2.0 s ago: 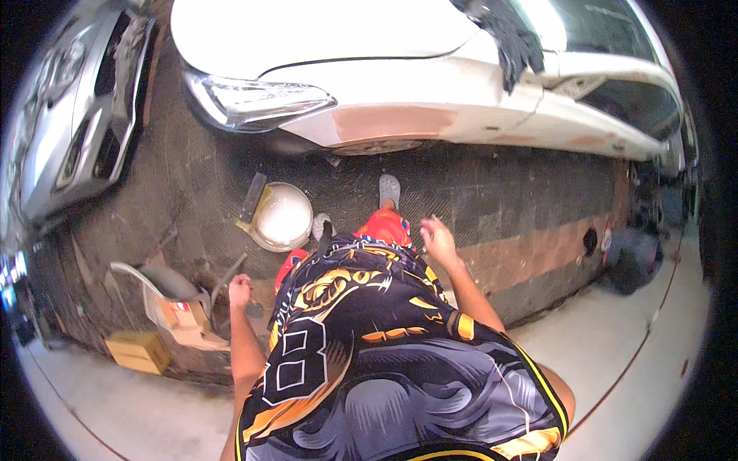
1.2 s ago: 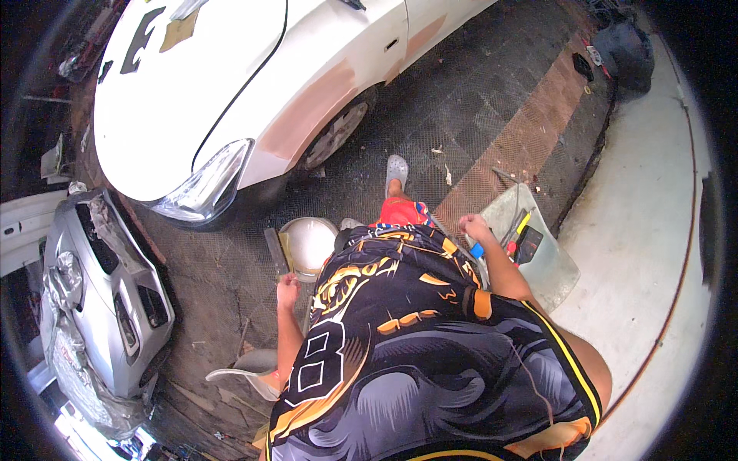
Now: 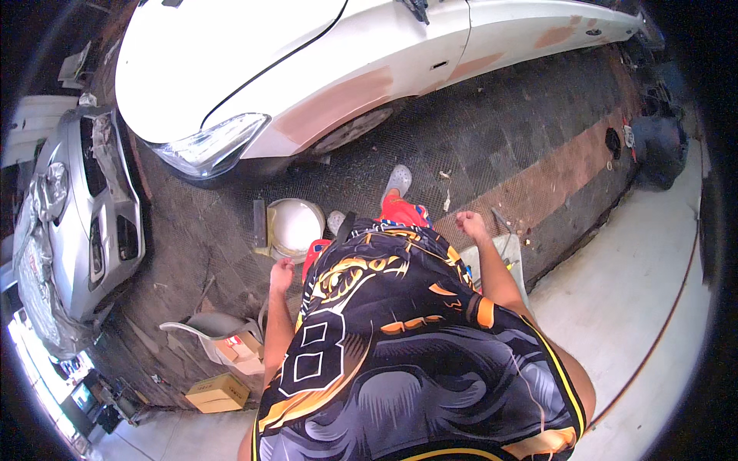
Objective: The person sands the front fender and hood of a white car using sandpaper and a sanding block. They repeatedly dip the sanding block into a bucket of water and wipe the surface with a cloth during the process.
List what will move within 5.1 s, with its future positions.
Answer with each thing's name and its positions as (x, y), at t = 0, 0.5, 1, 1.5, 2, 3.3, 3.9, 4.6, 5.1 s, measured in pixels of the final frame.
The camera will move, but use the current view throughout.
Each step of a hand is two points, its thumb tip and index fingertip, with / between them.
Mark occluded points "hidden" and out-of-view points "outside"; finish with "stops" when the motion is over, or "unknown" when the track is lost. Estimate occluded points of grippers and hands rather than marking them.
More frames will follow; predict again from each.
left hand: (292, 262)/(291, 260) (288, 264)/(288, 262) (287, 271)/(286, 269) (300, 279)/(300, 277) (332, 267)/(331, 264) (318, 264)/(317, 263) (317, 261)/(317, 260) (312, 261)/(312, 261) (311, 265)/(312, 263)
right hand: (457, 216)/(456, 219) (453, 225)/(450, 227) (460, 210)/(460, 213) (394, 57)/(390, 49) (338, 9)/outside (337, 6)/outside (337, 2)/outside (332, 14)/(318, 7) outside

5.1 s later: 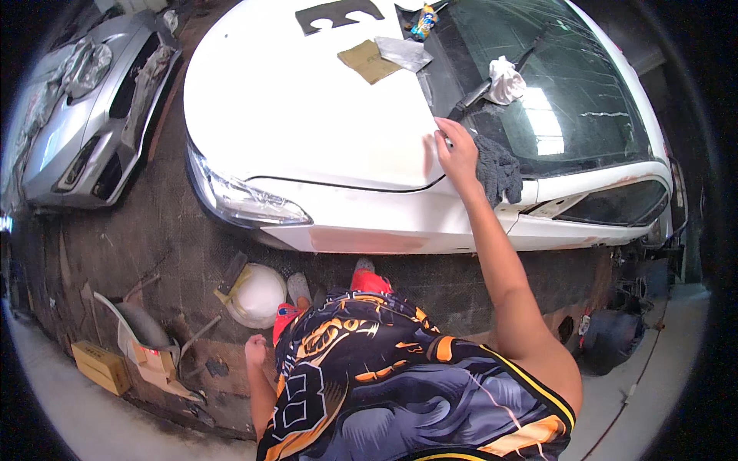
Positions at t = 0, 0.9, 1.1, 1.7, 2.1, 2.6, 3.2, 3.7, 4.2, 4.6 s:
dark gray cloth: (498, 171) (498, 171) (498, 171) (518, 127) (394, 85) (282, 105) (276, 110) (276, 110) (281, 98) (288, 83)
olive-backed dark sandpaper sheet: (368, 61) (368, 61) (368, 61) (368, 61) (368, 61) (368, 61) (361, 53) (400, 64) (499, 181) (550, 278)
left hand: (261, 339)/(262, 337) (278, 362)/(282, 366) (275, 354)/(278, 356) (261, 343)/(262, 341) (265, 345)/(266, 345) (287, 387)/(291, 388) (307, 378)/(307, 375) (281, 353)/(280, 351) (264, 134)/(248, 120) (262, 64)/(255, 60)
right hand: (438, 134)/(438, 122) (393, 174)/(400, 147) (452, 171)/(467, 139) (532, 121)/(540, 112) (408, 61)/(412, 53) (314, 118)/(313, 99) (385, 57)/(384, 52) (426, 61)/(423, 52) (526, 186)/(524, 173) (567, 288)/(570, 277)

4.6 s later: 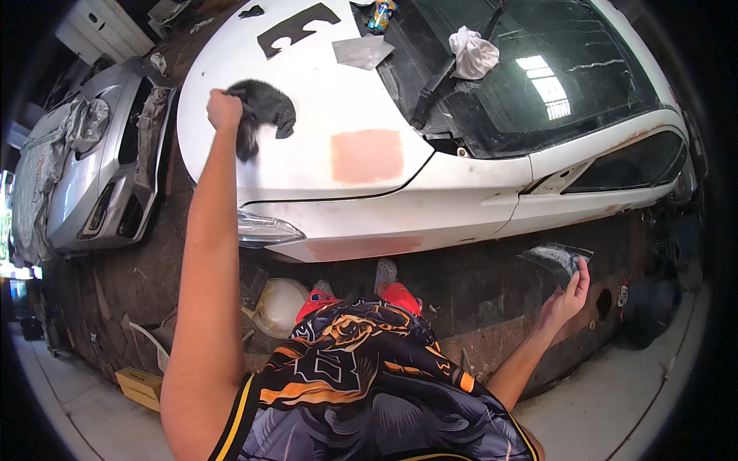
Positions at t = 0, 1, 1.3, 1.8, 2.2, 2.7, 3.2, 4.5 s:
olive-backed dark sandpaper sheet: (556, 262) (465, 128) (460, 125) (460, 125) (460, 125) (460, 125) (460, 125) hidden
left hand: (231, 98)/(224, 95) (321, 414)/(324, 413) (300, 383)/(300, 380) (285, 398)/(287, 397) (270, 388)/(271, 386) (270, 357)/(270, 351) (273, 365)/(273, 361) (299, 401)/(297, 400)
right hand: (578, 271)/(581, 257) (503, 139)/(496, 134) (476, 141)/(474, 129) (365, 191)/(387, 159) (321, 176)/(332, 141) (386, 187)/(395, 147) (329, 207)/(338, 165) (271, 295)/(276, 295)

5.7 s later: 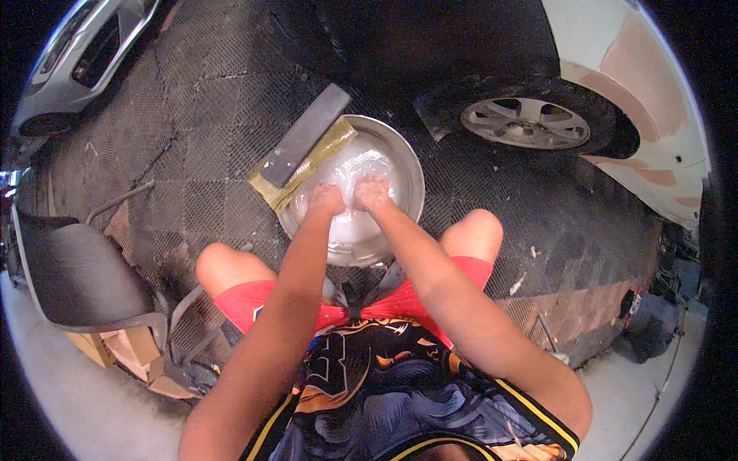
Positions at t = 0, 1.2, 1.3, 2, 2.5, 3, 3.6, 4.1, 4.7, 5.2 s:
long dark sanding block with sandpaper: (307, 137) (311, 130) (319, 131) (370, 161) (362, 176) (378, 168) (357, 178) (366, 175) (341, 174) (332, 190)
left hand: (337, 203)/(332, 189) (305, 144)/(293, 117) (312, 146)/(299, 116) (357, 183)/(339, 145) (351, 166)/(329, 133) (374, 188)/(352, 146) (357, 194)/(346, 168) (364, 196)/(343, 154) (334, 185)/(328, 154) (337, 205)/(323, 184)
right hand: (359, 195)/(363, 186) (327, 139)/(321, 139) (334, 131)/(328, 132) (365, 151)/(365, 132) (367, 163)/(368, 134) (382, 153)/(383, 140) (387, 158)/(384, 137) (395, 152)/(393, 139) (356, 157)/(349, 157) (340, 175)/(329, 182)

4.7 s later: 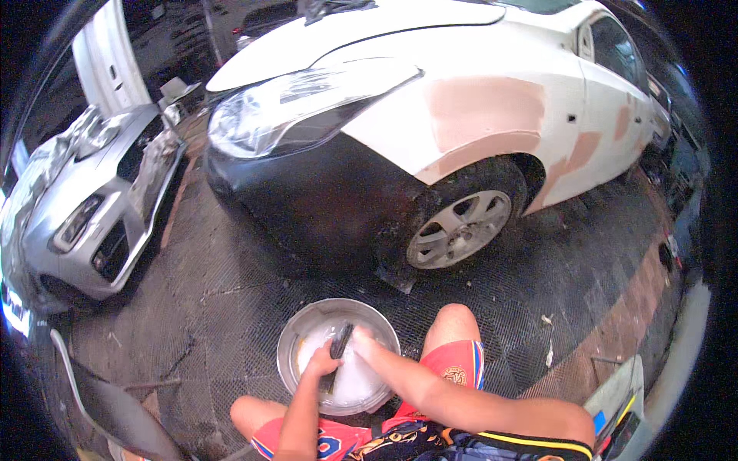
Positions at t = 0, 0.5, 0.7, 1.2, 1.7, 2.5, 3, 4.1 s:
long dark sanding block with sandpaper: (338, 349) (336, 369) (327, 372) (235, 363) (205, 385) (443, 17) (447, 12) (448, 13)
left hand: (340, 363)/(329, 340) (344, 374)/(329, 363) (334, 365)/(331, 363) (255, 319)/(253, 313) (219, 358)/(214, 331) (461, 31)/(466, 15) (472, 29)/(476, 11) (476, 27)/(480, 13)
right hand: (349, 334)/(345, 337) (345, 354)/(338, 363) (334, 341)/(326, 354) (260, 298)/(265, 313) (477, 307)/(476, 317) (598, 114)/(597, 116) (517, 21)/(519, 22) (515, 20)/(523, 30)

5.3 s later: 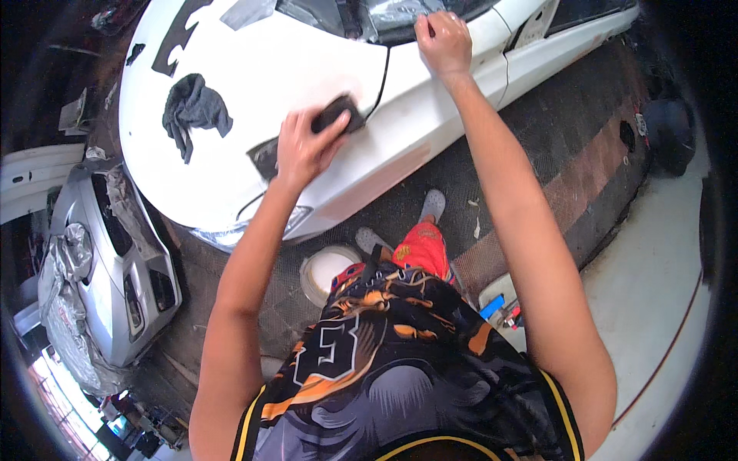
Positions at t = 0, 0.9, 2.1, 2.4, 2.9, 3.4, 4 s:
long dark sanding block with sandpaper: (307, 138) (323, 90) (308, 113) (314, 96) (320, 90) (314, 112) (315, 86)
left hand: (345, 133)/(353, 110) (359, 90)/(366, 66) (346, 110)/(350, 89) (355, 94)/(356, 72) (363, 80)/(365, 58) (351, 110)/(356, 89) (353, 88)/(356, 65)

